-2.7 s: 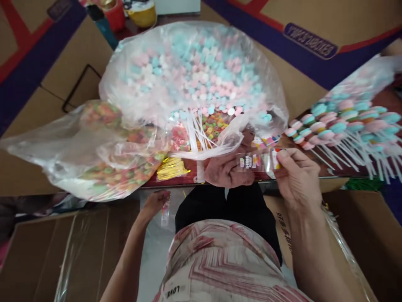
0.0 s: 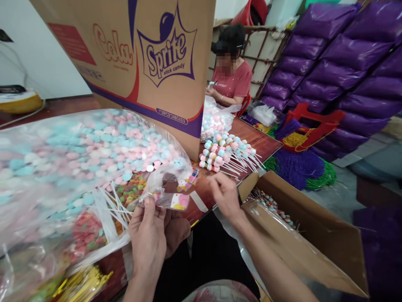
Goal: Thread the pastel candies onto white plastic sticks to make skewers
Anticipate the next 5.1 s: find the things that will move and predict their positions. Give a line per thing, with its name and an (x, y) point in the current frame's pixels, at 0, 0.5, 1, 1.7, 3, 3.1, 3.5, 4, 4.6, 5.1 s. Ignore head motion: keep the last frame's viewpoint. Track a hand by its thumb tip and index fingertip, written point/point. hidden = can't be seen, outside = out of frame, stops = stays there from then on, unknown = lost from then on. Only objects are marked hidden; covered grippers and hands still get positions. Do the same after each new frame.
clear printed candy wrapper: (171, 200) (153, 197) (147, 200) (147, 211) (148, 212) (150, 211) (150, 206) (154, 211) (145, 203) (140, 201)
pastel candy skewer: hidden (224, 161) (185, 199) (177, 213) (159, 220) (161, 219) (159, 212) (158, 215) (146, 204) (140, 201)
left hand: (153, 196)/(150, 198) (135, 196)/(141, 198) (128, 200)/(137, 199) (118, 210)/(129, 208) (143, 204)/(152, 204) (144, 204)/(152, 204) (151, 203)/(159, 200) (150, 199)/(158, 202) (149, 200)/(158, 202) (145, 202)/(153, 201)
right hand: (210, 177)/(210, 186) (229, 169)/(226, 170) (211, 204)/(207, 208) (205, 216)/(200, 222) (179, 232)/(181, 242) (180, 232)/(183, 240) (173, 220)/(175, 228) (177, 224)/(175, 233) (163, 224)/(159, 230) (159, 221)/(156, 219)

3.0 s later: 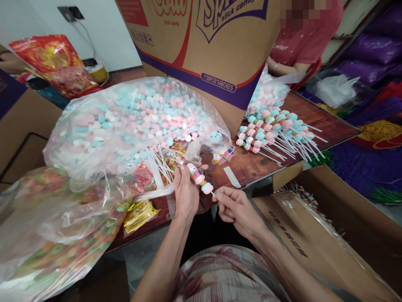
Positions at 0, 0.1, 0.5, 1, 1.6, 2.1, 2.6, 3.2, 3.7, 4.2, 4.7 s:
clear printed candy wrapper: (190, 170) (192, 170) (193, 165) (195, 171) (188, 162) (184, 159) (172, 158) (166, 148) (161, 158) (146, 173) (145, 175)
pastel candy skewer: (199, 179) (201, 179) (199, 172) (198, 175) (188, 164) (184, 159) (174, 160) (167, 150) (162, 160) (147, 174) (146, 177)
left hand: (188, 162)/(193, 165) (188, 162)/(194, 165) (195, 163)/(199, 163) (192, 160)/(197, 164) (192, 160)/(198, 164) (190, 160)/(195, 162) (177, 164)/(187, 169) (172, 168)/(177, 170) (167, 172)/(170, 186) (150, 176)/(165, 175) (159, 185)/(168, 182)
right hand: (216, 193)/(216, 202) (217, 193)/(217, 201) (211, 182)/(211, 189) (213, 186)/(210, 194) (201, 183)/(197, 188) (198, 180)/(195, 178) (188, 192)/(192, 204) (187, 179)/(191, 192) (180, 185)/(182, 197) (171, 196)/(178, 210) (165, 200)/(169, 207)

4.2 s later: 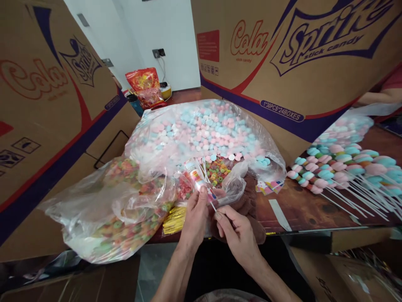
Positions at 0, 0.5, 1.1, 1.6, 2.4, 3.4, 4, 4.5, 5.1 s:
clear printed candy wrapper: (199, 181) (197, 184) (143, 212) (152, 202) (209, 188) (213, 188) (228, 191) (221, 184) (248, 254)
pastel candy skewer: (199, 183) (198, 185) (143, 212) (152, 202) (209, 188) (213, 188) (228, 191) (221, 185) (248, 254)
gold twist tie: hidden hidden (176, 227) (176, 211) (201, 209) (207, 211) (223, 212) (228, 212) (255, 206)
left hand: (203, 186)/(212, 188) (210, 198)/(215, 196) (154, 227)/(158, 230) (154, 220)/(158, 227) (199, 210)/(200, 214) (207, 205)/(203, 216) (223, 212)/(224, 208) (223, 206)/(218, 208) (232, 205)/(249, 214)
right hand: (217, 212)/(221, 229) (212, 214)/(212, 222) (177, 226)/(175, 237) (179, 214)/(179, 219) (202, 210)/(208, 221) (210, 211)/(216, 218) (226, 211)/(231, 220) (234, 213)/(226, 209) (261, 212)/(258, 222)

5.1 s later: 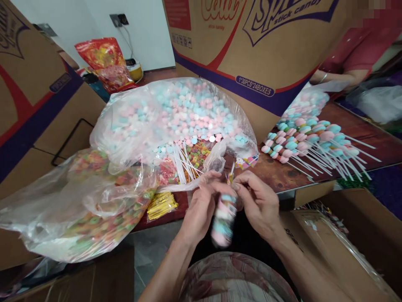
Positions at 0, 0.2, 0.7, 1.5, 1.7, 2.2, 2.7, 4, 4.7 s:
clear printed candy wrapper: (224, 220) (229, 176) (337, 188) hidden hidden hidden hidden hidden hidden
pastel candy skewer: (224, 220) (229, 176) (337, 188) hidden hidden hidden hidden hidden hidden
gold twist tie: (231, 179) (232, 191) (313, 206) hidden hidden hidden hidden hidden hidden
clear printed candy wrapper: hidden hidden hidden (248, 158) (246, 162) (242, 161) (245, 164) (239, 176) (242, 172)
left hand: (208, 179)/(226, 187) (224, 181)/(233, 198) (267, 193)/(267, 190) (241, 159)/(243, 153) (243, 156)/(246, 153) (237, 160)/(241, 155) (240, 159)/(244, 157) (239, 171)/(237, 173) (237, 164)/(231, 166)
right hand: (235, 183)/(233, 191) (241, 187)/(237, 192) (311, 209)/(306, 215) (252, 157)/(252, 162) (252, 159)/(253, 164) (249, 161)/(247, 164) (251, 163)/(247, 165) (250, 166)/(253, 182) (255, 168)/(252, 183)

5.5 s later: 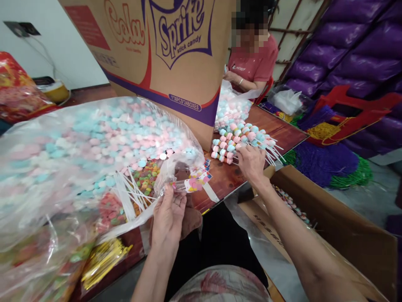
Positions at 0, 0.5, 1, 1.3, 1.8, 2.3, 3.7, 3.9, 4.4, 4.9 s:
clear printed candy wrapper: (187, 186) (178, 179) (175, 188) (174, 192) (172, 193) (174, 190) (168, 183) (169, 186) (154, 189) (137, 192)
pastel candy skewer: (227, 151) (212, 176) (203, 188) (195, 194) (186, 199) (182, 199) (169, 184) (169, 186) (155, 188) (137, 192)
left hand: (169, 183)/(172, 183) (160, 183)/(164, 182) (156, 184)/(160, 186) (157, 186)/(161, 184) (163, 184)/(168, 186) (169, 184)/(180, 186) (176, 192)/(185, 190) (182, 196)/(190, 193) (165, 197)/(175, 195) (147, 216)/(160, 208)
right hand: (240, 150)/(238, 152) (237, 182)/(232, 182) (231, 190)/(227, 191) (221, 197)/(216, 201) (212, 204)/(208, 209) (200, 212)/(201, 220) (185, 214)/(189, 226) (184, 207)/(187, 220) (175, 215)/(181, 228) (156, 213)/(164, 231)

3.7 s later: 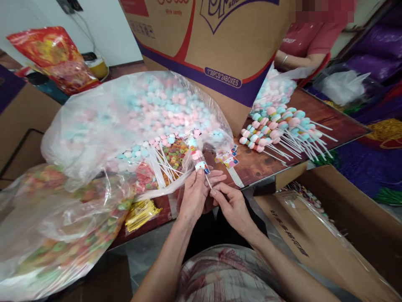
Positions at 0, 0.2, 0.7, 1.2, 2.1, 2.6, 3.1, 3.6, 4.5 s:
clear printed candy wrapper: (198, 158) (198, 161) (186, 161) (171, 160) (149, 177) (151, 176) (166, 163) (186, 156) (204, 161)
pastel candy skewer: (199, 159) (198, 161) (186, 161) (171, 160) (149, 177) (151, 176) (166, 163) (186, 156) (204, 162)
gold twist tie: hidden hidden hidden hidden hidden (179, 166) (193, 169) (192, 175) (199, 181)
left hand: (206, 167)/(213, 167) (211, 172)/(216, 171) (196, 170)/(204, 170) (182, 182)/(191, 178) (157, 191)/(158, 198) (159, 190)/(160, 196) (169, 179)/(164, 182) (185, 174)/(184, 180) (195, 180)/(195, 179)
right hand: (211, 189)/(214, 201) (211, 182)/(213, 194) (203, 188)/(207, 201) (188, 182)/(193, 199) (183, 179)/(183, 178) (186, 173)/(185, 175) (196, 168)/(197, 174) (192, 176)/(194, 183) unknown

